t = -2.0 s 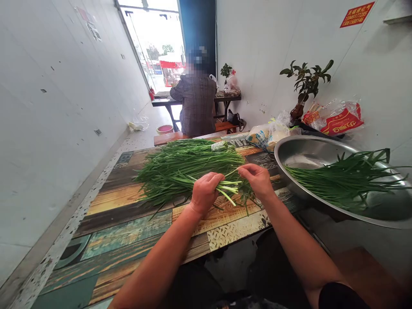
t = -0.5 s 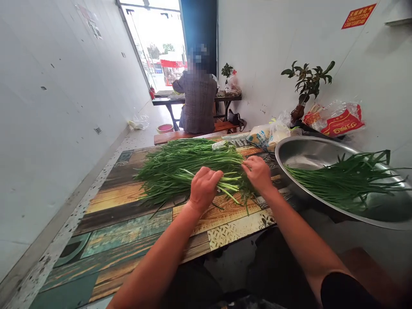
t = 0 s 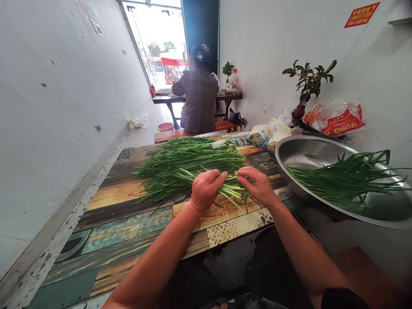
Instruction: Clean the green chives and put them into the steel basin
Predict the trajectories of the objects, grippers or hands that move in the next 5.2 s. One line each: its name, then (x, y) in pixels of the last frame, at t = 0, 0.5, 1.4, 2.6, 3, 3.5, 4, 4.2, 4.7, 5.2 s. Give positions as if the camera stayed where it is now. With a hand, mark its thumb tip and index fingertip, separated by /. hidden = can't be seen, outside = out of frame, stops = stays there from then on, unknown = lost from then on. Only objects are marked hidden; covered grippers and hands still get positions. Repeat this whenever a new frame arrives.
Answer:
left hand: (222, 180)/(227, 174) (225, 179)/(226, 177) (221, 182)/(226, 178) (221, 177)/(225, 167) (224, 180)/(227, 179) (225, 181)/(226, 181) (226, 180)/(227, 182) (225, 180)/(226, 180) (213, 174)/(213, 170) (224, 179)/(228, 171)
right hand: (237, 178)/(235, 177) (247, 168)/(248, 174) (243, 167)/(241, 169) (236, 168)/(233, 169) (252, 163)/(251, 166) (236, 172)/(236, 176) (242, 169)/(242, 175) (248, 171)/(252, 179) (238, 168)/(238, 169) (240, 174)/(237, 173)

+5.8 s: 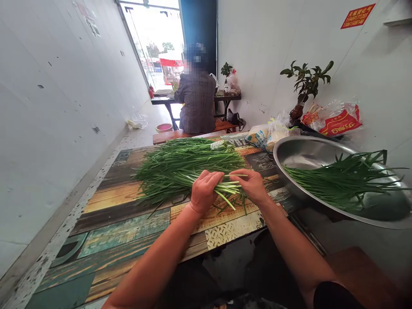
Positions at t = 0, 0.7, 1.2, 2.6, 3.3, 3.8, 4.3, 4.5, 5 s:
small bunch of green chives: (191, 181) (191, 180) (188, 178) (184, 178) (181, 178) (191, 182) stops
left hand: (223, 181)/(225, 175) (223, 185)/(228, 180) (216, 181)/(223, 177) (214, 179)/(220, 172) (207, 173)/(210, 168) (224, 183)/(225, 179) (222, 182)/(224, 177) (222, 183)/(224, 178) (225, 184)/(224, 182)
right hand: (230, 177)/(229, 175) (226, 184)/(235, 191) (248, 174)/(252, 188) (240, 170)/(240, 177) (233, 171)/(231, 172) (241, 168)/(239, 171) (238, 173)/(236, 173) stops

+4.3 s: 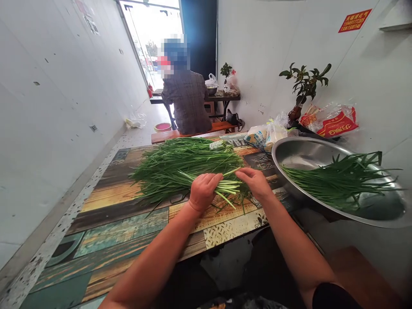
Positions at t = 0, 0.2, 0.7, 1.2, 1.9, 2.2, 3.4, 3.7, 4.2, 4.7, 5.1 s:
small bunch of green chives: (190, 181) (190, 182) (190, 182) (191, 183) (184, 180) (181, 178) (191, 180) stops
left hand: (221, 182)/(223, 177) (221, 183)/(223, 177) (224, 184)/(223, 181) (224, 183)/(223, 181) (213, 175)/(215, 169) (203, 172)/(206, 166) (222, 181)/(226, 174) (225, 185)/(227, 182) stops
right hand: (236, 173)/(235, 173) (236, 171)/(236, 174) (236, 171)/(236, 173) (236, 173)/(235, 173) (252, 171)/(246, 169) (244, 166)/(241, 166) (238, 176)/(237, 178) (229, 183)/(229, 186) (236, 179)/(235, 182) (243, 171)/(242, 174) (236, 185)/(237, 187)

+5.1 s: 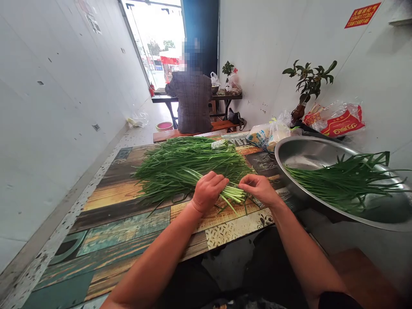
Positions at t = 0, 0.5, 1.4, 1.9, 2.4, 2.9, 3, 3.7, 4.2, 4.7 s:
right hand: (238, 185)/(239, 187) (241, 187)/(246, 188) (234, 168)/(232, 168) (244, 167)/(245, 172) (244, 171)/(244, 174) (238, 175)/(238, 182) (238, 175)/(238, 181) (245, 176)/(239, 172) (233, 185)/(232, 190) (239, 185)/(234, 188)

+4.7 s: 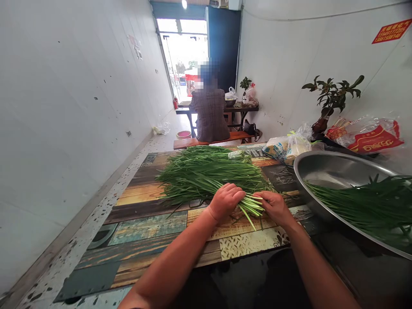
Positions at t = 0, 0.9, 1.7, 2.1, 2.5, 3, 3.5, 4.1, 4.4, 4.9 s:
left hand: (243, 197)/(243, 196) (244, 198)/(243, 198) (244, 200)/(244, 199) (242, 195)/(246, 194) (241, 194)/(245, 188) (246, 197)/(247, 193) stops
right hand: (256, 196)/(250, 199) (260, 199)/(255, 198) (257, 194)/(264, 204) (264, 179)/(264, 181) (255, 182)/(253, 183) (253, 196)/(251, 197) (257, 189)/(255, 191) (253, 190)/(252, 193) stops

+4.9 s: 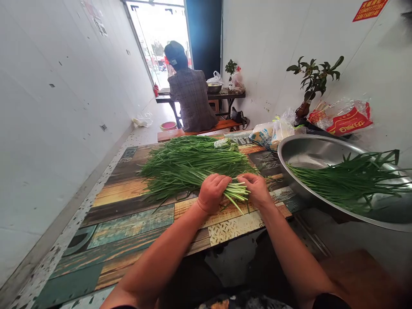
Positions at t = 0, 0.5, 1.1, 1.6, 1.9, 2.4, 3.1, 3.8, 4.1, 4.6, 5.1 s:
left hand: (232, 186)/(232, 180) (236, 191)/(232, 182) (222, 178)/(224, 171) (222, 177)/(224, 171) (230, 183)/(231, 177) (232, 186)/(232, 181) stops
right hand: (238, 178)/(237, 179) (241, 179)/(239, 180) (248, 174)/(247, 173) (242, 180)/(239, 182) (242, 183)/(235, 181) (236, 183)/(236, 180) (243, 180)/(242, 183) (236, 184)/(233, 183) (238, 183)/(236, 184) (253, 172)/(252, 176) (235, 184)/(232, 185)

